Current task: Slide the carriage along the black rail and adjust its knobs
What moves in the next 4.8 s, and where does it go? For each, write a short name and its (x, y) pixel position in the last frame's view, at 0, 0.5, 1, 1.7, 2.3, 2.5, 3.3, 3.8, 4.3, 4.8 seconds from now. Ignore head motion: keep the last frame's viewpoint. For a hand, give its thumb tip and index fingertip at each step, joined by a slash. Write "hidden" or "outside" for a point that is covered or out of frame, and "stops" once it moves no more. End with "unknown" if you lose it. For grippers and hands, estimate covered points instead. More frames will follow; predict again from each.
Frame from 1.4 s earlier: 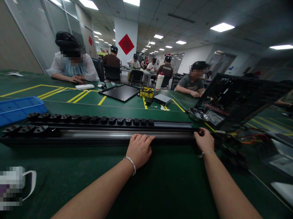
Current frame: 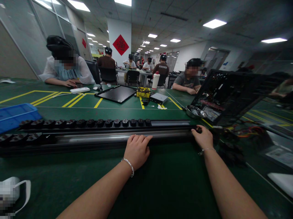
black round socket knob: (199, 130) (200, 130) (201, 130) (202, 129) (203, 129) (203, 129) (204, 129) (205, 129) stops

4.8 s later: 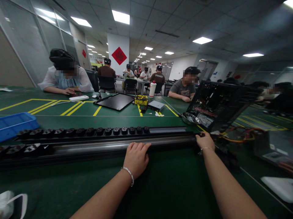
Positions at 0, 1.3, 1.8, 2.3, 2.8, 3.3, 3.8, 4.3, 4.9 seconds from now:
right hand: (196, 136)/(200, 134) (198, 135)/(202, 134) (198, 135)/(202, 134) (198, 135)/(202, 134) (199, 135)/(203, 134) (199, 135)/(205, 134) (200, 135)/(205, 134) (201, 134)/(206, 134) (203, 135)/(210, 136)

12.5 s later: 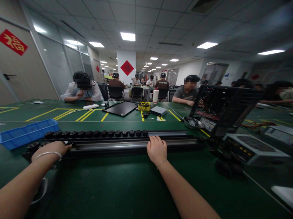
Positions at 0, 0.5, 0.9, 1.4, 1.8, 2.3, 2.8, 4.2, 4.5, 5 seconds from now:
black round socket knob: (67, 144) (67, 144) (68, 144) (70, 144) (70, 144) (72, 144) (75, 144) stops

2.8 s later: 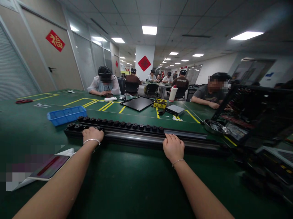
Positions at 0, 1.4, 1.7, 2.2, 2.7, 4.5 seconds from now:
left hand: (101, 132)/(91, 130) (103, 131)/(97, 131) (104, 131)/(97, 131) (105, 130)/(97, 130) (105, 130)/(99, 128) (106, 131)/(101, 128)

